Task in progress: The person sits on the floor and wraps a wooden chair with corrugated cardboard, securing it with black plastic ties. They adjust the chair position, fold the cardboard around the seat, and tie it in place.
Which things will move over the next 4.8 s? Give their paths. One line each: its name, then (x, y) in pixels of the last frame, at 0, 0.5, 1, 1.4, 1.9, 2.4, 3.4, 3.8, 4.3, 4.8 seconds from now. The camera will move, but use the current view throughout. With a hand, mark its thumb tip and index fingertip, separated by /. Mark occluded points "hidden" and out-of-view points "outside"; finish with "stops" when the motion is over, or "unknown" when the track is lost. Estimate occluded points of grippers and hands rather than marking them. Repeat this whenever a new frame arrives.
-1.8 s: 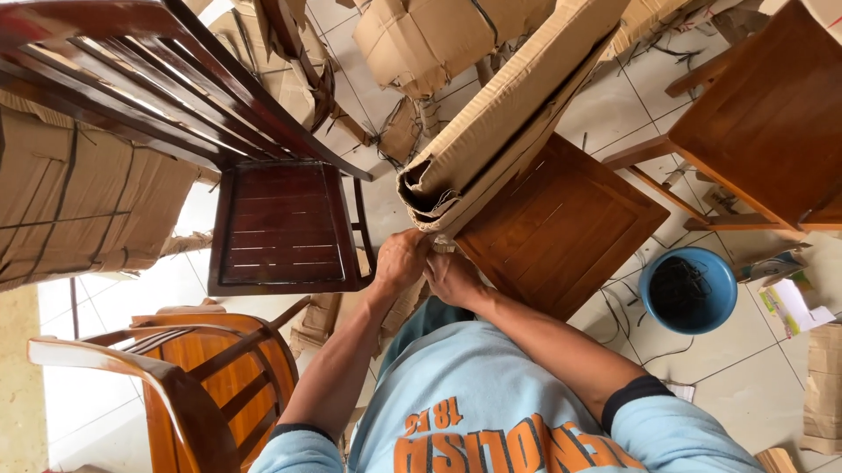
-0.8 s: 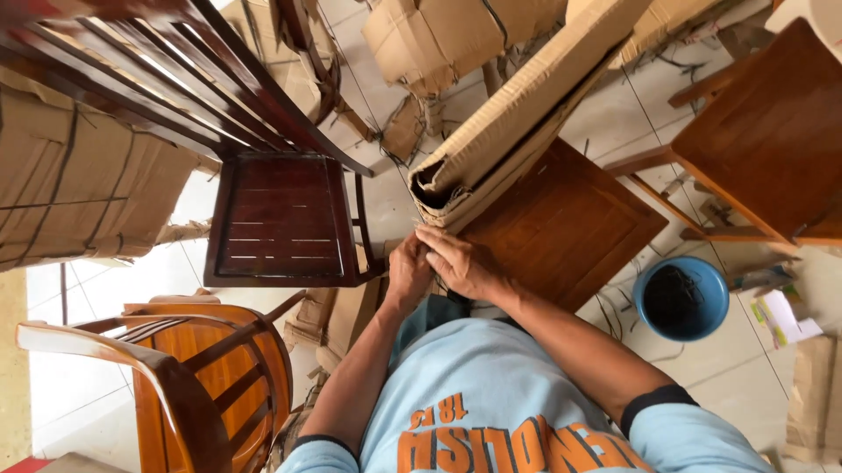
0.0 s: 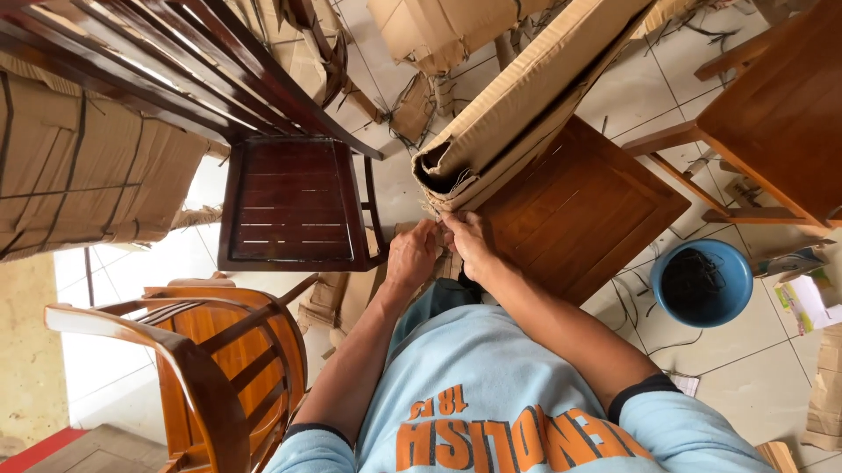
black plastic tie: (441, 223) (444, 227) (442, 234) (448, 241) (455, 228) (452, 225) (452, 225) (488, 209) (469, 243) (472, 225)
left hand: (433, 233)/(434, 234) (438, 234)/(445, 243) (445, 225)/(451, 232) (460, 227)/(464, 238) (454, 217)/(458, 224) (452, 222)/(454, 228) (456, 226)/(455, 237) (458, 220)/(454, 230) (459, 227)/(464, 238) (457, 233)/(460, 228)
right hand: (442, 213)/(444, 220) (453, 225)/(454, 236) (432, 252)/(433, 264) (448, 264)/(448, 267) (462, 243)/(454, 251) (461, 227)/(458, 231) (457, 220)/(451, 226) (519, 236)/(515, 249) (476, 261)/(476, 273) (504, 240)/(502, 227)

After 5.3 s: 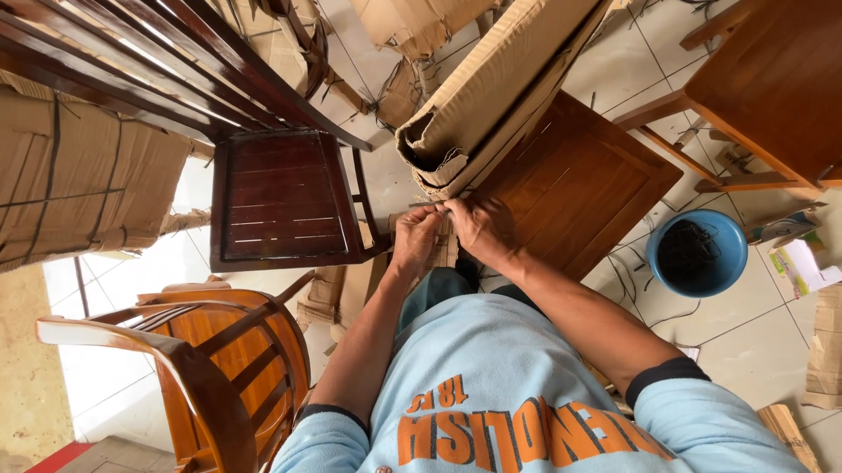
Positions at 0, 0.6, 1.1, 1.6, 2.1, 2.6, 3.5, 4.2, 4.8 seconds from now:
black plastic tie: (441, 208) (454, 214) (453, 220) (442, 205) (443, 182) (458, 196) (440, 196) (431, 202) (433, 203)
left hand: (444, 213)/(447, 214) (447, 218)/(453, 219) (442, 214)/(448, 212) (444, 213)/(452, 210) (423, 194)/(422, 199) (397, 179)/(403, 194) (422, 188)/(425, 195) (426, 186)/(422, 209) (429, 192)/(415, 207)
right hand: (451, 214)/(443, 211) (469, 239)/(469, 235) (475, 264)/(472, 261) (444, 215)/(457, 206) (476, 164)/(474, 179) (508, 174)/(501, 192) (462, 198)/(459, 210) (442, 207)/(456, 226) (437, 198)/(444, 217)

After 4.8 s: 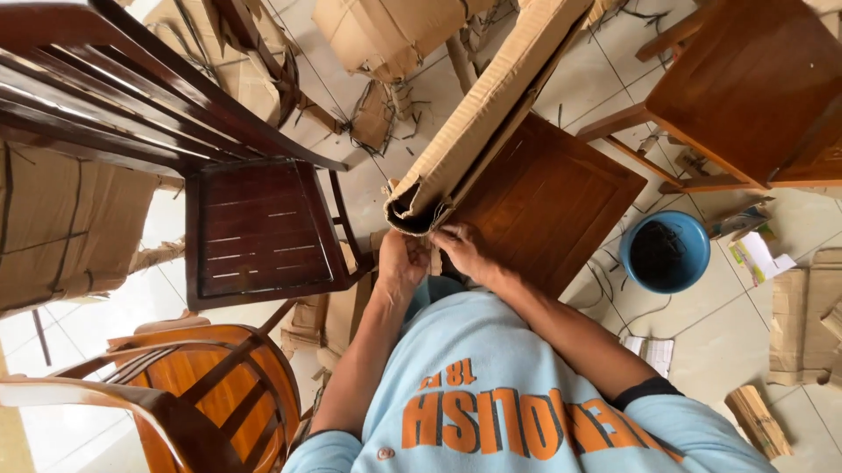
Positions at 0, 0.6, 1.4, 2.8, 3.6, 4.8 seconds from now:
black plastic tie: (421, 235) (441, 236) (446, 232) (413, 237) (419, 238) (434, 233)
left hand: (416, 224)/(404, 240) (423, 238)/(422, 242) (432, 236)/(436, 243) (423, 244)/(428, 245) (424, 244)/(410, 235) (408, 199)/(412, 209)
right hand: (425, 230)/(433, 249) (458, 237)/(457, 238) (497, 237)/(493, 234) (424, 252)/(406, 238) (428, 233)/(425, 232) (456, 209)/(462, 216)

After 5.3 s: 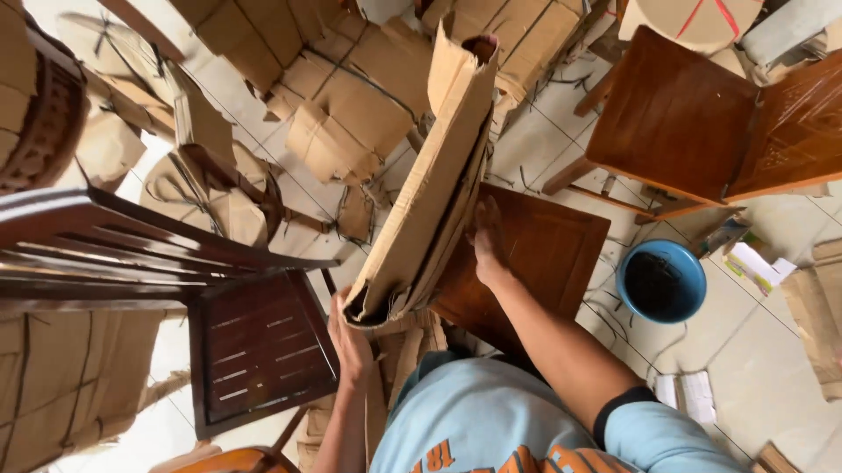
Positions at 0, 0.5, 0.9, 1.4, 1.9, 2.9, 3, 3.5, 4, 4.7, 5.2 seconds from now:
left hand: (336, 298)/(354, 285) (321, 292)/(339, 268) (496, 136)/(445, 90) (487, 107)/(486, 76) (490, 102)/(509, 52) (375, 348)/(307, 306) (413, 323)/(348, 304) (405, 284)/(374, 279) (403, 282)/(365, 282) (394, 290)/(349, 299) (588, 415)/(574, 419)
right hand: (476, 208)/(479, 203) (476, 175)/(483, 160) (462, 217)/(479, 181) (527, 293)/(537, 267) (511, 299)/(510, 280) (524, 315)/(516, 300) (524, 316)/(515, 301) (566, 328)/(559, 317) (602, 359)/(590, 352) (665, 373)/(651, 372) (701, 324)/(690, 321)

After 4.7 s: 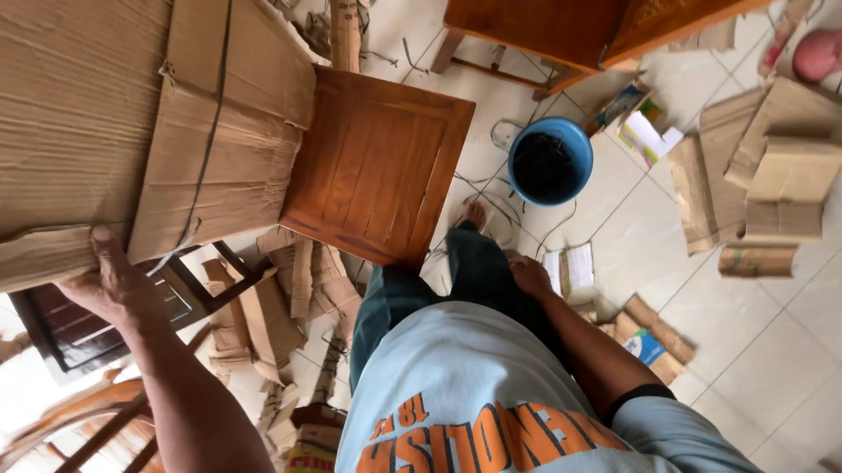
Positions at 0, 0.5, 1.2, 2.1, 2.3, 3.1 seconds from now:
black plastic tie: hidden hidden (353, 277) (361, 259) (345, 278) (354, 265)
left hand: (105, 227)/(45, 244) (434, 311)/(429, 314) (453, 326)/(453, 328) (379, 292)/(382, 293) (385, 296)/(384, 294) (282, 335)/(284, 331)
right hand: (515, 262)/(507, 261) (552, 211)/(546, 208) (522, 247)/(513, 222) (476, 237)/(473, 224) (472, 246)/(467, 233) (404, 232)/(417, 240)

